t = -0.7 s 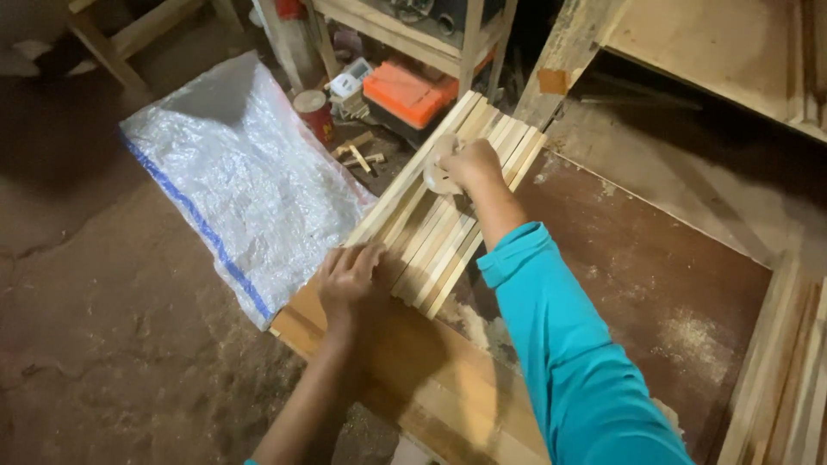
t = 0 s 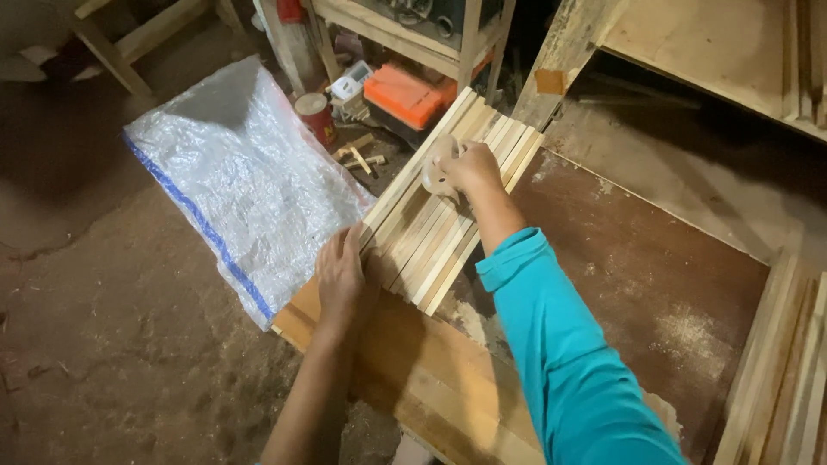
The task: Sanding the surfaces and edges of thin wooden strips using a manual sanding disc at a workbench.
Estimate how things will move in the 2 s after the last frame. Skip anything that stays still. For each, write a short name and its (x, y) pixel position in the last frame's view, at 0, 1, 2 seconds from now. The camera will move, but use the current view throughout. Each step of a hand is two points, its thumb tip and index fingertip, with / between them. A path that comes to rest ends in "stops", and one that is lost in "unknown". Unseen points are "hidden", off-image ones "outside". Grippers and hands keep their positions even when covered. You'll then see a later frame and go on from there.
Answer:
round sanding disc with holes: (443, 167) (575, 378) outside
left hand: (369, 255)/(362, 225) (404, 210)/(391, 195) outside
right hand: (443, 165)/(457, 154) (575, 371)/(576, 369) outside

